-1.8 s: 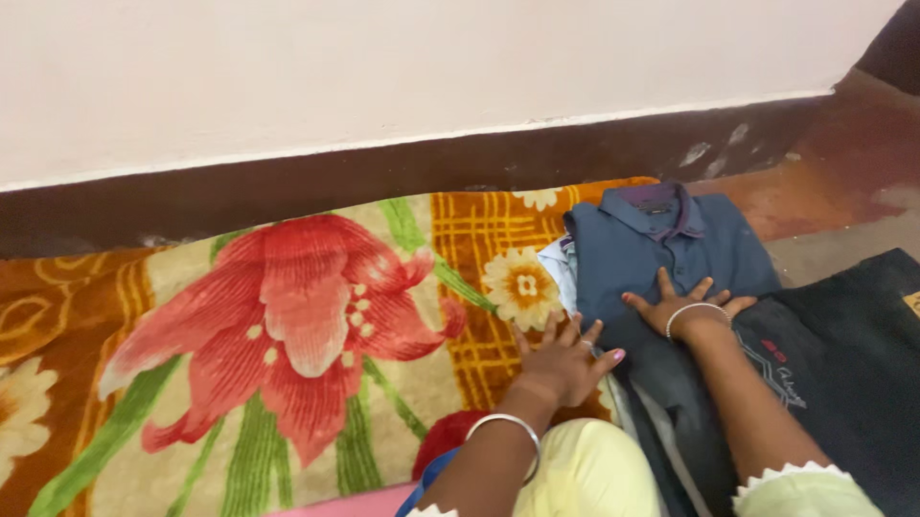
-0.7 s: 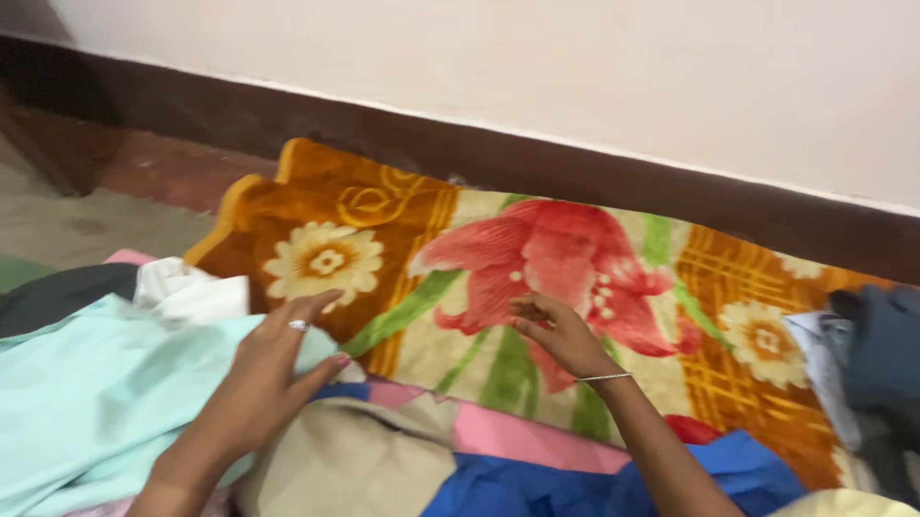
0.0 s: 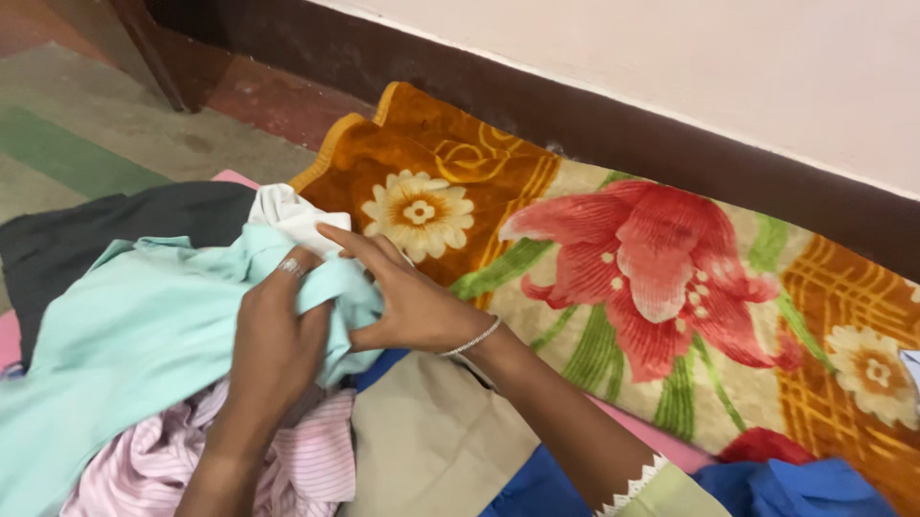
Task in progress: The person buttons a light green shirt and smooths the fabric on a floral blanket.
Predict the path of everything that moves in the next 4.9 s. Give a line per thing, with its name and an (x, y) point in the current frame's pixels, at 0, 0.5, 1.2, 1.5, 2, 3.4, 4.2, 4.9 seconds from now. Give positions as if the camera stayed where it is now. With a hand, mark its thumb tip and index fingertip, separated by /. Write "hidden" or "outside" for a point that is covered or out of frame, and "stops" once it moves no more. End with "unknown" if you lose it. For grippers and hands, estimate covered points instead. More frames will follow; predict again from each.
light green button-up shirt: (180, 323) (459, 267) (819, 343) (728, 331) (747, 310) (746, 324) (845, 410) outside
left hand: (321, 293)/(321, 266) (355, 304)/(364, 255) (756, 196)/(769, 178) (644, 302)/(595, 254) (598, 237)/(619, 259) (705, 306)/(686, 306) (764, 355)/(731, 340) outside
right hand: (350, 335)/(327, 236) (655, 169)/(641, 151) outside (803, 368)/(833, 349) (679, 400)/(687, 358) (715, 456)/(743, 408) outside outside

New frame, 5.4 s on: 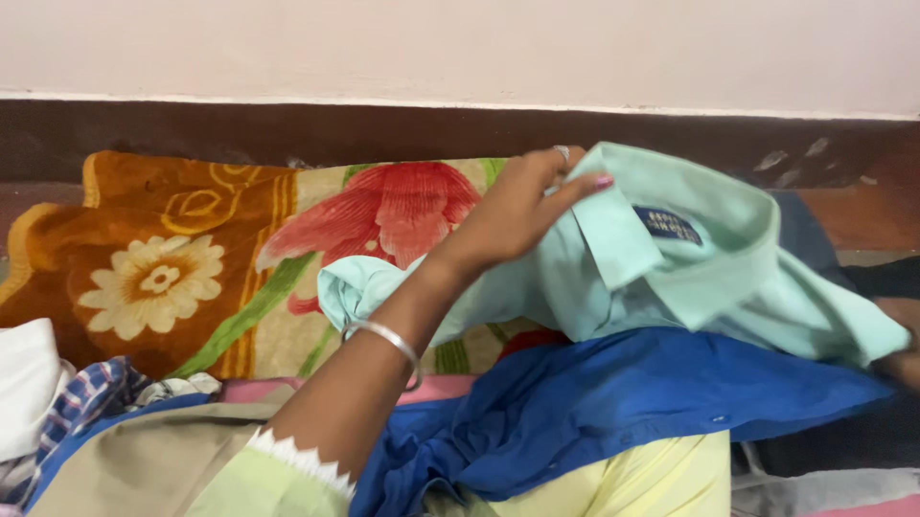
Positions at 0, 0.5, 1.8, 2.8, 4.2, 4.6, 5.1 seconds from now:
light green button-up shirt: (632, 280) (574, 250) (366, 133) (399, 292) (426, 342) stops
left hand: (607, 180)/(586, 187) (518, 106)/(481, 134) outside (331, 121)/(315, 116) (416, 285)/(416, 286) stops
right hand: (819, 354)/(818, 336) (743, 213)/(752, 220) outside (521, 165)/(530, 171) (435, 282)/(428, 280) (436, 287)/(434, 278) (429, 282)/(430, 279)

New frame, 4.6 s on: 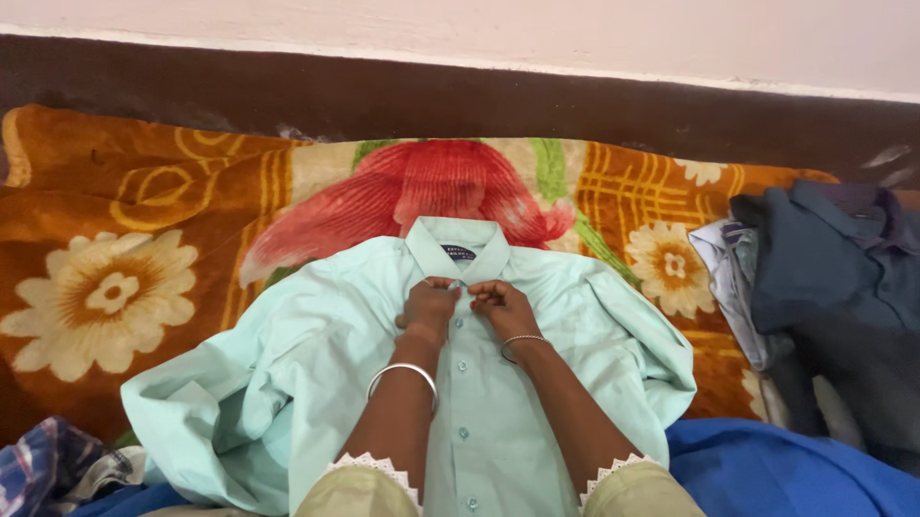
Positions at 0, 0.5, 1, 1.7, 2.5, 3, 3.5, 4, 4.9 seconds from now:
light green button-up shirt: (460, 381) (460, 383) (463, 385) (463, 387) (465, 405) (462, 407) (462, 403) (466, 406) (470, 420)
left hand: (461, 295)/(455, 294) (455, 300)/(456, 303) (460, 299)/(457, 301) (458, 305)/(459, 305) (459, 343)/(450, 314) (456, 328)/(439, 318) (456, 333)/(440, 325) (458, 337)/(447, 325) (461, 368)/(444, 348)
right hand: (475, 306)/(472, 293) (469, 304)/(469, 297) (470, 297)/(467, 301) (474, 314)/(468, 302) (481, 346)/(473, 320) (470, 334)/(472, 328) (470, 335)/(473, 334) (471, 344)/(475, 338) (490, 371)/(486, 366)

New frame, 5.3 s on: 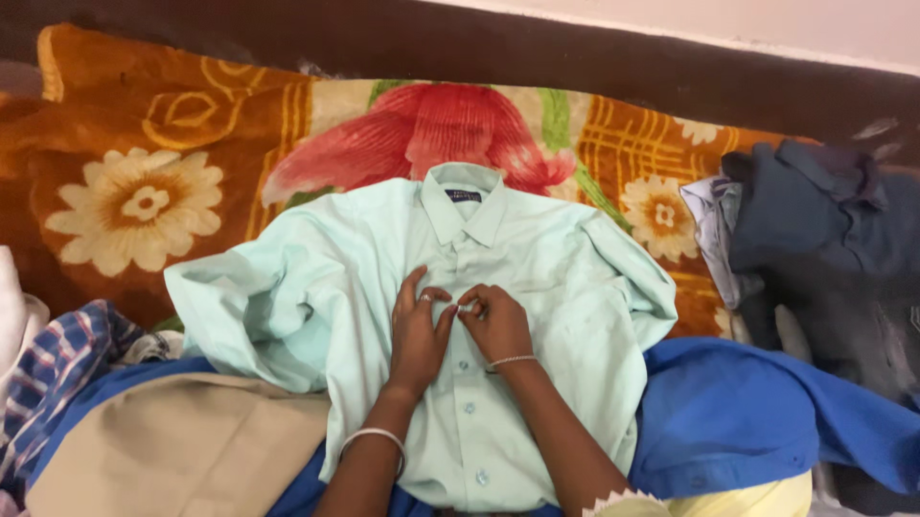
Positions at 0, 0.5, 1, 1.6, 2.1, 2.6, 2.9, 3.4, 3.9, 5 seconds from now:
light green button-up shirt: (460, 337) (463, 340) (465, 345) (467, 338) (465, 341) (460, 338) (465, 331) (474, 266) (471, 266) (466, 271)
left hand: (450, 308)/(445, 300) (458, 313)/(451, 303) (459, 319)/(454, 315) (456, 315)/(451, 317) (459, 317)/(453, 318) (406, 254)/(381, 226) (373, 235)/(375, 234) (417, 182)/(413, 151) (465, 249)/(458, 248) (459, 256)/(459, 257)
right hand: (461, 315)/(466, 302) (468, 316)/(471, 311) (470, 315)/(483, 314) (475, 315)/(489, 308) (468, 318)/(488, 315) (532, 267)/(548, 233) (562, 249)/(576, 237) (527, 198)/(541, 166) (474, 256)/(477, 245) (472, 258)/(470, 253)

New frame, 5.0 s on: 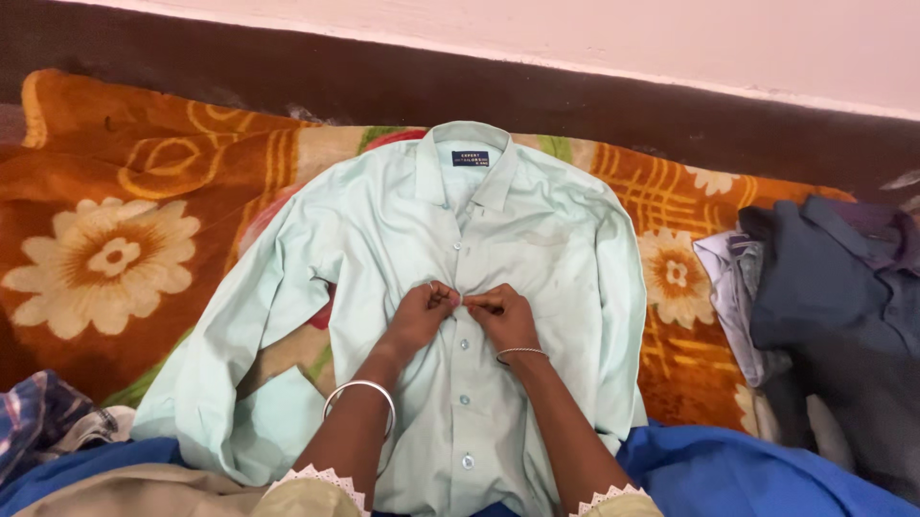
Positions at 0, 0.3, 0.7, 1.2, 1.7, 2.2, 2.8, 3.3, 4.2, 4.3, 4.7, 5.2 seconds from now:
light green button-up shirt: (463, 323) (468, 321) (472, 320) (470, 322) (476, 321) (476, 321) (471, 320) (468, 322) (455, 314) (456, 311) (459, 296) (461, 289)
left hand: (456, 302)/(456, 303) (458, 320)/(463, 306) (459, 374)/(458, 349) (468, 341)/(459, 339) (471, 351)/(464, 349) (469, 348)/(464, 348) (455, 344)/(451, 338) (367, 317)/(355, 314) (342, 259)/(343, 266) (348, 262)/(344, 269) (384, 237)/(367, 211) (462, 296)/(450, 284)
right hand: (470, 308)/(468, 302) (484, 333)/(471, 303) (490, 379)/(479, 336) (492, 373)/(484, 347) (486, 355)/(489, 355) (482, 358)/(483, 355) (490, 364)/(486, 341) (570, 334)/(576, 332) (571, 331)/(603, 338) (577, 319)/(603, 316) (595, 238)/(638, 201) (481, 308)/(473, 280)

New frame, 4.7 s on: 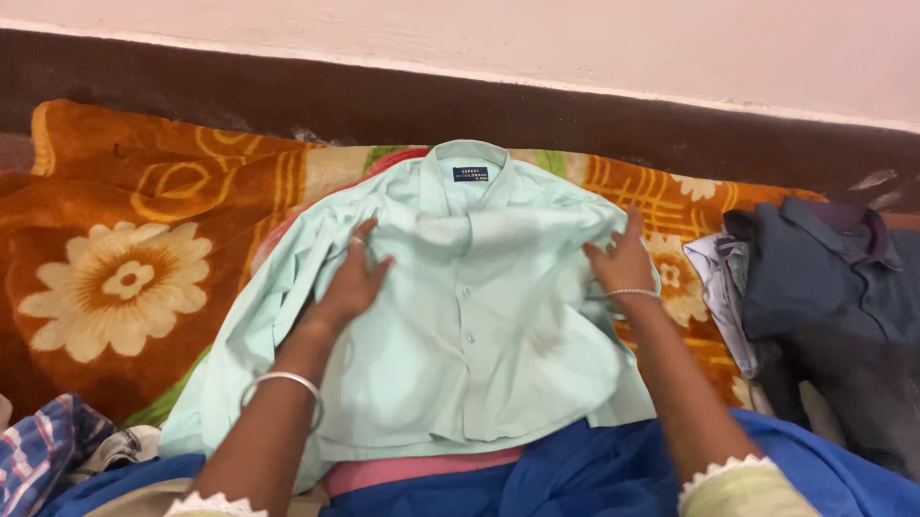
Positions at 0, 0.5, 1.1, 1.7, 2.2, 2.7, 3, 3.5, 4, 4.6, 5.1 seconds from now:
left hand: (388, 251)/(371, 226) (463, 306)/(451, 295) (458, 307)/(458, 309) (463, 310)/(460, 310) (460, 308)/(460, 308) (471, 331)/(451, 312) (469, 352)/(456, 338) (466, 348)/(460, 338) (463, 353)/(458, 336) (467, 342)/(460, 336) (463, 342)/(458, 341)
right hand: (590, 245)/(627, 209) (483, 316)/(474, 290) (471, 309)/(471, 309) (472, 302)/(475, 311) (472, 313)/(469, 303) (484, 351)/(477, 312) (491, 352)/(488, 335) (476, 346)/(479, 343) (472, 350)/(476, 339) (473, 344)/(476, 342) (474, 340)/(478, 340)

